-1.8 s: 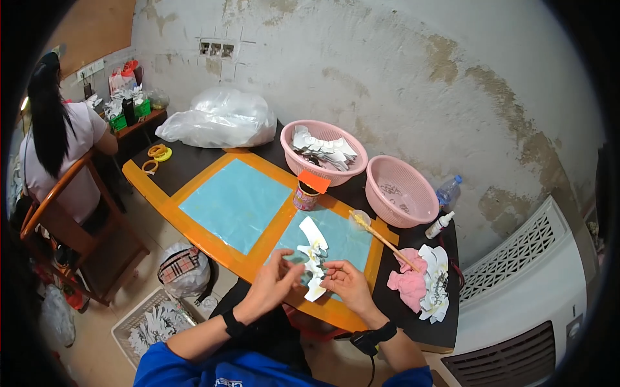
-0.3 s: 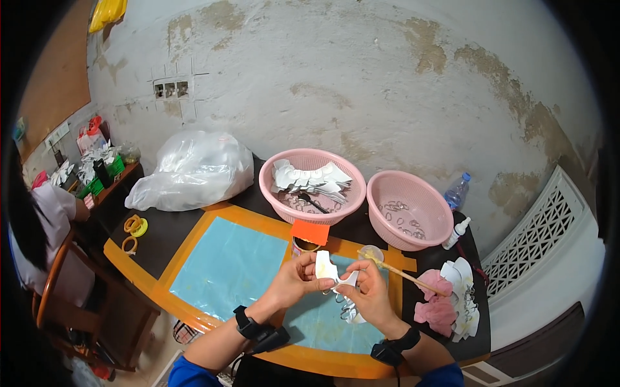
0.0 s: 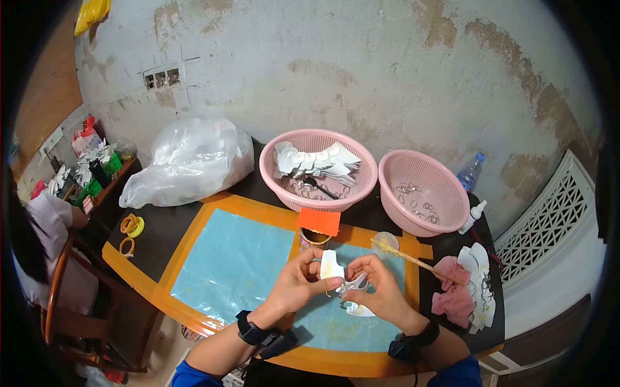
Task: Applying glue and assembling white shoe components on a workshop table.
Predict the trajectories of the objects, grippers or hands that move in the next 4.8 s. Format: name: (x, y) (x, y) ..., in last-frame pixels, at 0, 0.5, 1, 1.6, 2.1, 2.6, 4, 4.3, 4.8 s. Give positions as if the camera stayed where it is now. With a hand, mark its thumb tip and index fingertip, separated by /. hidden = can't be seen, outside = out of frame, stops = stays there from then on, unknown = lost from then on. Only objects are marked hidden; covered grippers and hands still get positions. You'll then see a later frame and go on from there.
white shoe piece with metal rings: (349, 287) (357, 292) (357, 291) (356, 291) (350, 295) (345, 288) (350, 298) stops
left hand: (340, 280)/(336, 257) (339, 286)/(337, 257) (338, 285)/(336, 263) (343, 292)/(343, 267) (337, 288)/(339, 278) (336, 291)/(339, 281) (335, 287)/(328, 279) (338, 289)/(324, 280) (331, 279)/(321, 268)
right hand: (344, 289)/(353, 268) (345, 290)/(349, 278) (348, 291)/(354, 272) (347, 291)/(350, 283) (348, 291)/(350, 285) (347, 290)/(350, 287) (348, 291)/(361, 281) (348, 298)/(361, 280) (345, 293)/(352, 261)

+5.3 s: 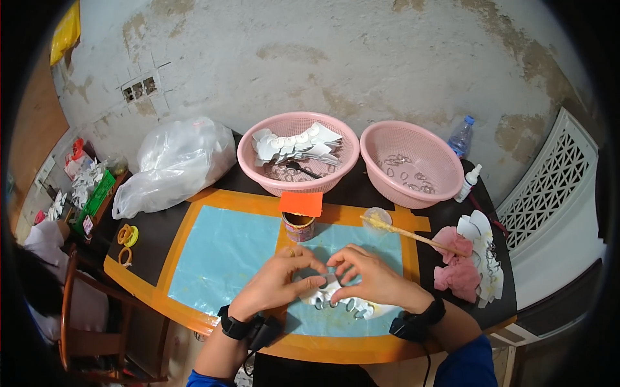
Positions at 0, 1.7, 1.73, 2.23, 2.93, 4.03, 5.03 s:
wooden glue stick: (413, 236) (428, 253) (426, 254) (390, 275) (377, 281) (383, 275) (386, 270)
left hand: (324, 282)/(323, 269) (356, 245)/(361, 204) (349, 248)/(359, 215) (314, 294)/(316, 284) (311, 297)/(309, 293) (314, 312)/(319, 299) (314, 310)/(320, 292)
right hand: (336, 297)/(333, 266) (450, 256)/(446, 250) (447, 257)/(443, 251) (413, 272)/(410, 267) (396, 279)/(392, 276) (390, 272)/(387, 272) (393, 270)/(390, 271)

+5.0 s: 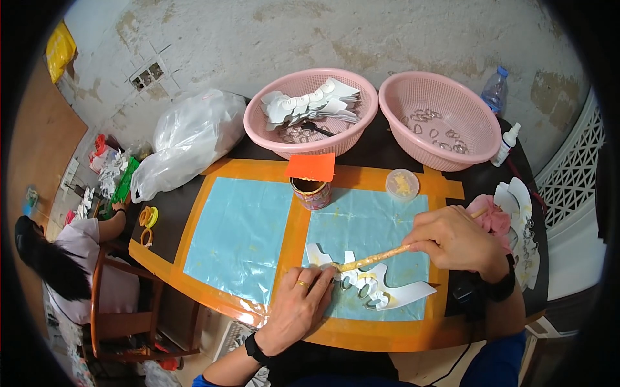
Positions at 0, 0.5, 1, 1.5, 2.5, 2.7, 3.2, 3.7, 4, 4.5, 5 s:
white shoe piece with metal rings: (363, 279) (363, 279) (363, 281) (359, 281) (362, 278) (345, 276) (344, 275) (357, 274) (359, 268) (366, 254) (369, 256)
wooden glue stick: (407, 247) (409, 246) (410, 246) (439, 211) (440, 200) (442, 200) (447, 205) stops
left hand: (327, 287)/(333, 267) (322, 288)/(333, 268) (325, 287)/(334, 271) (322, 289)/(334, 271) (324, 280)/(319, 266) (298, 274)/(289, 262) (302, 269)/(286, 252) (320, 264)/(310, 239) (326, 254)/(320, 230) (335, 229)/(337, 214) (332, 227)/(337, 215)
right hand: (417, 246)/(414, 246) (424, 249)/(418, 249) (425, 248)/(422, 247) (453, 214)/(450, 210) (449, 206)/(453, 202) (454, 202)/(457, 189) (367, 262)/(362, 244) (326, 264)/(322, 235) (335, 258)/(331, 229) (349, 239)/(347, 214) (345, 249)/(344, 209)

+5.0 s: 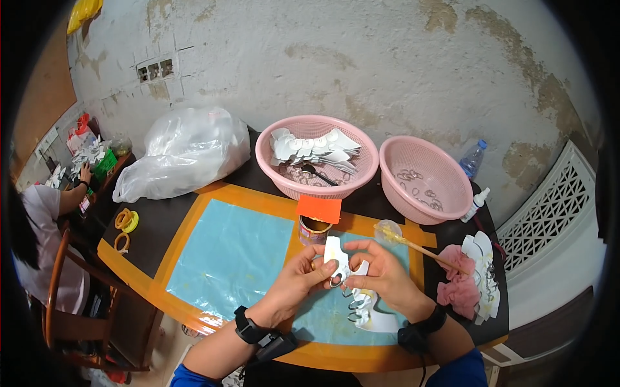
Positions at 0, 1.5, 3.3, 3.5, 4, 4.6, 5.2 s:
white shoe piece with metal rings: (358, 290) (348, 295) (356, 293) (359, 294) (359, 301) (362, 302) (362, 306)
left hand: (335, 263)/(337, 253) (339, 269)/(330, 271) (346, 286)/(336, 263) (350, 290)/(340, 265) (349, 291)/(336, 260) (349, 295)/(340, 265) (351, 295)/(337, 261)
right hand: (347, 282)/(345, 249) (352, 287)/(348, 278) (345, 280)/(350, 258) (349, 277)/(351, 257) (347, 273)/(345, 273) (355, 264)/(343, 274) (346, 273)/(343, 277)

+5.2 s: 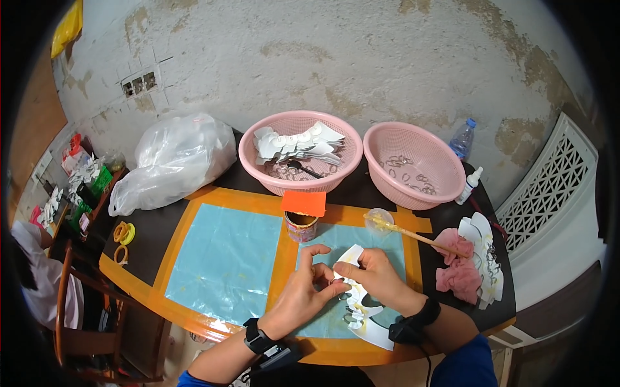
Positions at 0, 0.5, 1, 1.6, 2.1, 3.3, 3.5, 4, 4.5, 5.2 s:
white shoe piece with metal rings: (356, 298) (347, 291) (346, 290) (339, 291) (342, 294) (335, 287) (336, 284) (334, 266) (337, 271) (330, 274)
left hand: (344, 287)/(327, 254) (338, 278)/(331, 260) (345, 281)/(333, 257) (344, 280)/(332, 261) (343, 278)/(330, 252) (334, 270)/(324, 248) (327, 263)/(320, 249) (310, 244)/(311, 236) (334, 270)/(320, 245) (328, 270)/(318, 251)
right hand: (337, 266)/(334, 269) (352, 246)/(346, 258) (350, 246)/(339, 258) (366, 253)/(355, 228) (350, 268)/(346, 257) (331, 292)/(332, 281) (336, 285)/(334, 285) (336, 277)/(335, 274) (333, 285)/(335, 275) (335, 292)/(335, 284)

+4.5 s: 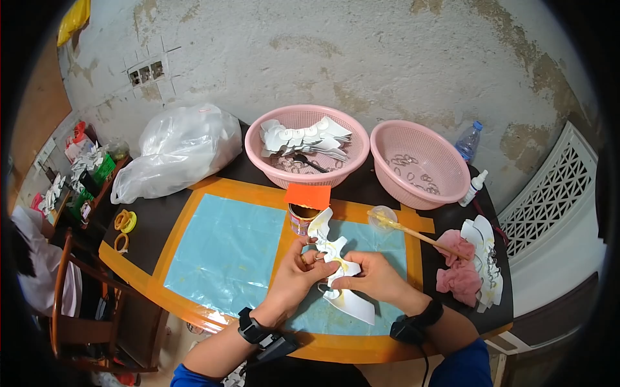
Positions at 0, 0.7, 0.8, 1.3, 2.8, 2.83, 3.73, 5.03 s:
white shoe piece with metal rings: (337, 267) (331, 270) (331, 267) (340, 262) (347, 262) (346, 260) (332, 240) (347, 250)
left hand: (334, 266)/(322, 240) (328, 265)/(319, 246) (328, 264)/(321, 245) (338, 276)/(326, 247) (344, 283)/(332, 242) (343, 284)/(332, 242) (331, 268)/(327, 260) (345, 280)/(324, 234)
right hand: (333, 282)/(336, 271) (334, 288)/(335, 280) (333, 286)/(334, 281) (343, 272)/(342, 274) (350, 251)/(344, 265) (351, 250)/(344, 265) (332, 280)/(335, 274) (342, 261)/(332, 258)

